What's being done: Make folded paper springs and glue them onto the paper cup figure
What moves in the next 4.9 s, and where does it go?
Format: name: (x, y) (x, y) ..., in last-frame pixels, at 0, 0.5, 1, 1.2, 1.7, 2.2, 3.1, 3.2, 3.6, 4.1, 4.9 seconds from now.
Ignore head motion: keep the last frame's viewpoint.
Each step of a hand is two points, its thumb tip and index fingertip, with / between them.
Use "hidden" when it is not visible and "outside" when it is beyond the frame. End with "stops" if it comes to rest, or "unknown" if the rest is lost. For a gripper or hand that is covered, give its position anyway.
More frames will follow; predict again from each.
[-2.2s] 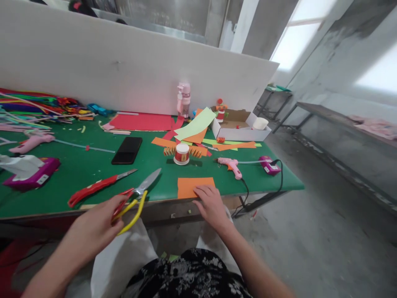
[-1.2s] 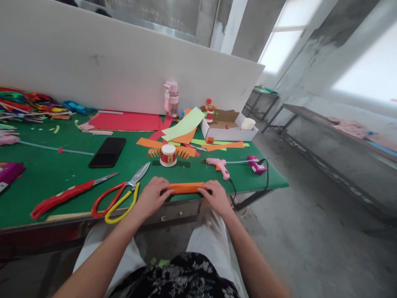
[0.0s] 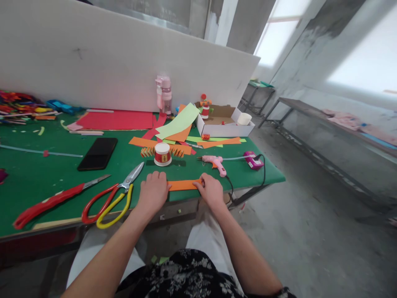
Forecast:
orange paper piece: (184, 185) (185, 186) (176, 207) (170, 209) (155, 186) (182, 199) (169, 205) (153, 199) (180, 199) (158, 202) (176, 210)
left hand: (167, 183)/(164, 181) (166, 185)/(165, 187) (160, 202)/(158, 196) (166, 206)/(162, 207) (135, 189)/(134, 194) (162, 205)/(162, 209) (151, 209)/(145, 214) (143, 207)/(136, 211) (165, 206)/(161, 213) (144, 206)/(138, 213) (144, 201)/(140, 208)
right hand: (196, 181)/(200, 183) (195, 183)/(199, 171) (172, 211)/(175, 214) (166, 216)/(169, 219) (200, 187)/(193, 192) (163, 210)/(163, 216) (201, 195)/(202, 201) (212, 191)/(211, 193) (163, 211)/(166, 211) (206, 189)/(205, 190) (189, 209)/(193, 213)

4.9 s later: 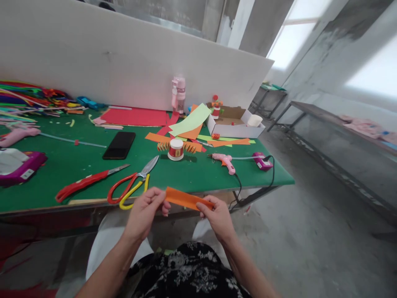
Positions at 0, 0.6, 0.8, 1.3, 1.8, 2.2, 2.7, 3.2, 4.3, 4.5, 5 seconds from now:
red utility knife: (89, 180) (89, 180) (89, 180) (89, 180) (112, 180) (143, 171) (140, 182) (151, 188) (156, 189) stops
orange paper piece: (188, 200) (184, 191) (185, 196) (187, 173) (186, 176) (189, 179) (184, 179) stops
left hand: (162, 188)/(158, 194) (162, 181)/(160, 176) (165, 185)/(161, 181) (130, 175)/(133, 169) (120, 186)/(121, 175) (146, 177)/(148, 170) (132, 186)/(140, 178) (141, 190)/(149, 183) (146, 193)/(155, 186) stops
right hand: (201, 200)/(204, 204) (193, 197)/(194, 197) (195, 198)/(196, 191) (184, 188)/(182, 183) (173, 196)/(174, 180) (172, 198)/(173, 183) (186, 180)/(182, 181) (184, 180)/(180, 179) (184, 179)/(179, 179) (183, 180)/(179, 178) (188, 182)/(179, 182)

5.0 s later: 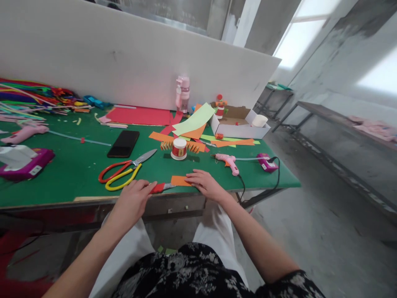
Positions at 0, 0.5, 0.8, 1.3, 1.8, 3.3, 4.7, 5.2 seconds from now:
red utility knife: (158, 188) (161, 189) (165, 189) (166, 189) (169, 190) (161, 186) (172, 188) (175, 188)
orange paper piece: (185, 180) (185, 181) (185, 181) (187, 181) (186, 182) (178, 177) stops
left hand: (148, 190)/(157, 184) (152, 192)/(161, 185) (155, 192)/(164, 185) (156, 192)/(165, 185) (160, 192)/(168, 185) (153, 189)/(160, 183) (163, 190)/(170, 185) (165, 190)/(173, 186)
right hand: (191, 183)/(182, 181) (191, 182)/(181, 181) (191, 182)/(182, 182) (200, 181)/(190, 181) (197, 183)/(190, 182) (193, 180)/(187, 178) stops

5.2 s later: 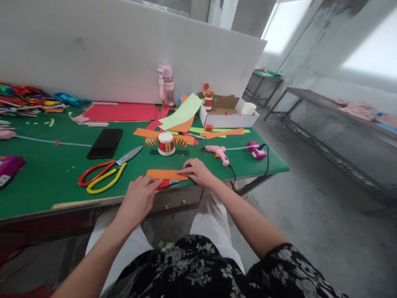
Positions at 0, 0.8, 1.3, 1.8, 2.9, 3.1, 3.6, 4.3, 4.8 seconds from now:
scissors with red and yellow handles: (111, 167) (111, 167) (111, 167) (111, 167) (128, 190) (132, 196) (149, 201) (139, 229) (153, 233)
red utility knife: (163, 184) (36, 185) (29, 193) stops
orange paper piece: (167, 175) (166, 173) (165, 172) (172, 167) (182, 201) (179, 210) (179, 216) (194, 212) (195, 217)
left hand: (154, 187)/(163, 182) (43, 183)/(32, 184) (142, 179)/(153, 166) (143, 184)/(154, 175) unknown
right hand: (182, 173)/(176, 173) (171, 176)/(175, 165) (170, 178)/(172, 167) (178, 171)/(179, 165) (182, 199)/(188, 203) (181, 208)/(187, 211) (184, 212)/(185, 217) (188, 205)/(189, 210) (186, 208)/(185, 213)

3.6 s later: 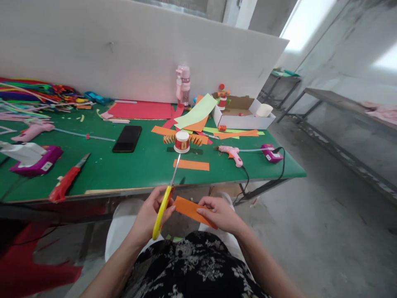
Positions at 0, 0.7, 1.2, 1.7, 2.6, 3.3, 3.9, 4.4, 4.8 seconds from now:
scissors with red and yellow handles: (167, 195) (158, 220) (169, 225) (170, 224) (169, 226) (169, 227) (172, 223) (177, 223) (169, 221)
orange paper piece: (194, 212) (208, 210) (209, 214) (209, 214) (209, 215) (209, 215) (206, 216) (202, 221) (206, 216)
left hand: (180, 206)/(170, 191) (158, 226)/(167, 210) (159, 232)/(175, 216) (159, 233)/(175, 213) (159, 230)/(174, 216) (156, 232)/(173, 217) (165, 233)/(176, 220) (175, 232)/(182, 217) (174, 223)/(175, 211)
right hand: (198, 209)/(200, 214) (202, 202)/(203, 207) (201, 205)/(199, 210) (201, 206)/(199, 211) (201, 206)/(199, 211) (200, 207)/(198, 211) (199, 204)/(196, 208) (197, 203)/(191, 205) (201, 200)/(198, 206)

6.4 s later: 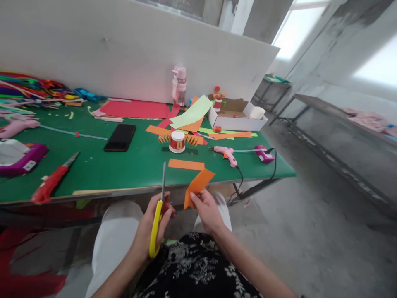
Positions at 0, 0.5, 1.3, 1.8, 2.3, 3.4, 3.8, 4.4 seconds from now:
scissors with red and yellow handles: (159, 206) (168, 224) (174, 222) (175, 222) (175, 222) (174, 224) (172, 222) (171, 222)
orange paper piece: (197, 185) (193, 178) (191, 178) (195, 176) (195, 176) (192, 177) (189, 179) (182, 195)
left hand: (173, 209)/(168, 195) (165, 233)/(174, 217) (170, 231)/(179, 212) (168, 232)/(180, 212) (169, 232)/(180, 213) (169, 232)/(177, 218) (174, 231)/(179, 218) (160, 228)/(174, 212)
right hand: (187, 192)/(188, 188) (195, 187)/(195, 187) (196, 188)/(197, 188) (198, 186)/(199, 186) (197, 186)/(199, 187) (198, 186)/(197, 187) (193, 190)/(195, 190) (196, 202)/(195, 200)

